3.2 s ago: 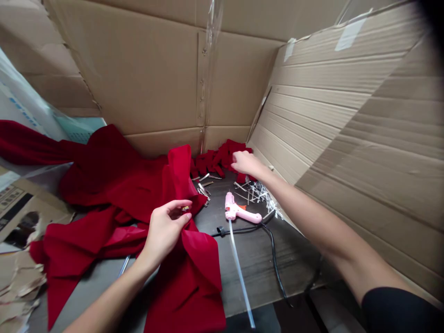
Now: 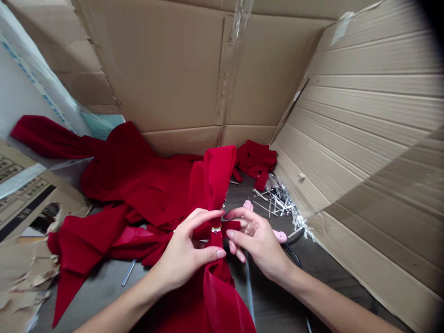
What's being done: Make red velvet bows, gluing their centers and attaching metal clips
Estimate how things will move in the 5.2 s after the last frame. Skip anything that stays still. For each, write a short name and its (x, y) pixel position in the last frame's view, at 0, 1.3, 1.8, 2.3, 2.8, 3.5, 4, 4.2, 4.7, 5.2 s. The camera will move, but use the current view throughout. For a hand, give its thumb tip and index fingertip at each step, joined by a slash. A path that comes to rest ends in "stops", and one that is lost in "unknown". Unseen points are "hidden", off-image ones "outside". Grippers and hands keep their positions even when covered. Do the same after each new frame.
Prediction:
left hand: (228, 253)/(225, 215) (228, 257)/(228, 217) (230, 260)/(231, 217) (228, 258)/(230, 220) (230, 258)/(229, 221) (225, 245)/(227, 220) (226, 251)/(228, 223) stops
right hand: (224, 230)/(225, 221) (223, 230)/(225, 227) (225, 231)/(226, 227) (224, 232)/(224, 228) (222, 231)/(224, 229) (224, 230)/(229, 229) (224, 232)/(225, 228) (223, 233)/(227, 230) (225, 234)/(229, 232) (224, 230)/(227, 236)

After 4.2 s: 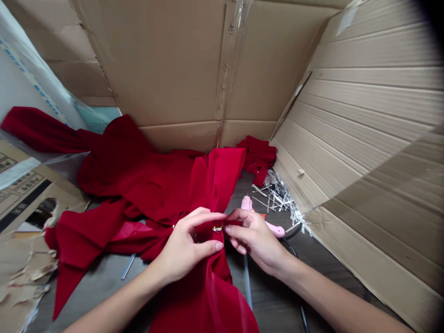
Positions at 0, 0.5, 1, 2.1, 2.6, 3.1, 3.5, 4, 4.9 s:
small red velvet strip: (230, 223) (232, 223) (229, 222) (229, 222) (229, 222) (229, 223) (228, 224) (226, 229) (221, 238)
left hand: (224, 246)/(227, 218) (227, 250)/(227, 219) (223, 245)/(225, 219) (223, 245)/(225, 216) (224, 245)/(227, 215) (222, 245)/(228, 215) (220, 245)/(228, 217) (218, 245)/(227, 218) (225, 252)/(238, 223)
right hand: (222, 227)/(226, 225) (224, 229)/(227, 226) (223, 225)/(226, 231) (222, 226)/(226, 226) (223, 225)/(230, 225) (223, 226)/(228, 226) (222, 226)/(227, 226) (227, 226)/(230, 225) (218, 235)/(218, 229)

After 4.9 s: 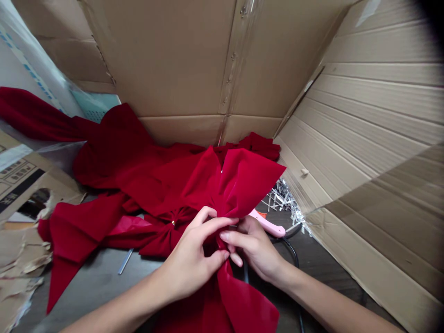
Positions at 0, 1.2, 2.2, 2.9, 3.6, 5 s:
red velvet bow: (219, 239) (224, 232) (227, 236) stops
small red velvet strip: (222, 237) (217, 220) (222, 227) (221, 233) (224, 237) (227, 235)
left hand: (225, 251)/(241, 222) (241, 241)/(234, 235) (235, 236)/(228, 241) (235, 240)/(220, 245) (233, 238)/(219, 243) (228, 246)/(223, 248)
right hand: (219, 234)/(219, 227) (231, 230)/(234, 241) (231, 231)/(229, 237) (228, 235)/(233, 242) (231, 230)/(228, 243) (230, 229)/(228, 228)

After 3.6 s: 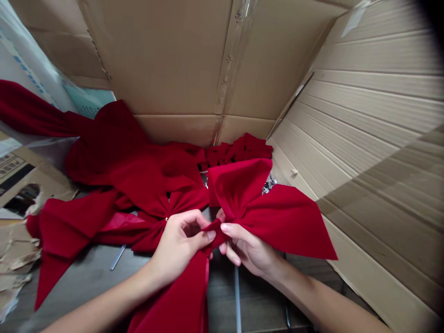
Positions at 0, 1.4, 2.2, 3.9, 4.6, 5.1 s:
red velvet bow: (219, 233) (220, 231) (212, 229) (214, 236) (208, 242) (209, 244)
small red velvet strip: (215, 232) (218, 230) (212, 224) (221, 232) (221, 244) (222, 244)
left hand: (223, 232)/(210, 237) (219, 241)/(214, 242) (216, 227)/(217, 232) unknown
right hand: (222, 225)/(219, 238) (221, 224)/(219, 224) (215, 229)/(218, 224) (218, 232)/(226, 236) (225, 236)/(234, 240) (227, 236)/(236, 239)

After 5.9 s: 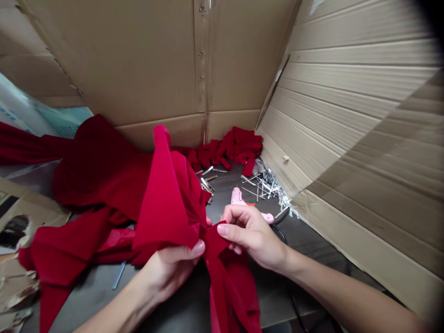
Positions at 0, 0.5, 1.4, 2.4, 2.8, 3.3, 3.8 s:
small red velvet strip: (216, 238) (214, 241) (212, 233) (206, 232) (206, 230) (208, 234) (207, 229)
left hand: (206, 245)/(210, 230) (207, 249)/(205, 239) (209, 232)/(216, 227) (206, 234)/(208, 226) (208, 230)/(189, 260) (208, 231)/(204, 229) (208, 230)/(207, 226)
right hand: (216, 229)/(229, 233) (209, 240)/(224, 237) (210, 228)/(222, 234) (206, 229)/(218, 230) (207, 230)/(218, 233) (207, 248)/(214, 231) (208, 231)/(217, 231)

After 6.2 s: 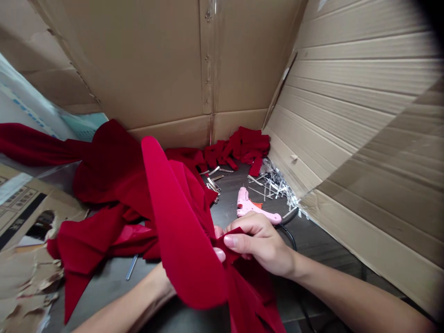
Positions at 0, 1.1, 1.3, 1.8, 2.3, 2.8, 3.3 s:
red velvet bow: (216, 246) (217, 247) (217, 244) (218, 240) (216, 247) (215, 236) (215, 231)
small red velvet strip: (230, 242) (232, 238) (236, 225) (228, 226) (224, 226) (222, 229) (222, 224)
left hand: (222, 259)/(222, 246) (218, 260)/(222, 237) (215, 257)/(214, 236) (217, 247)/(220, 228) (209, 236)/(216, 239) (215, 233)/(216, 239) (218, 235)/(222, 234)
right hand: (223, 242)/(249, 261) (224, 240)/(242, 260) (223, 235)/(239, 253) (219, 234)/(233, 249) (216, 234)/(222, 247) (214, 236)/(223, 244) (213, 229)/(226, 240)

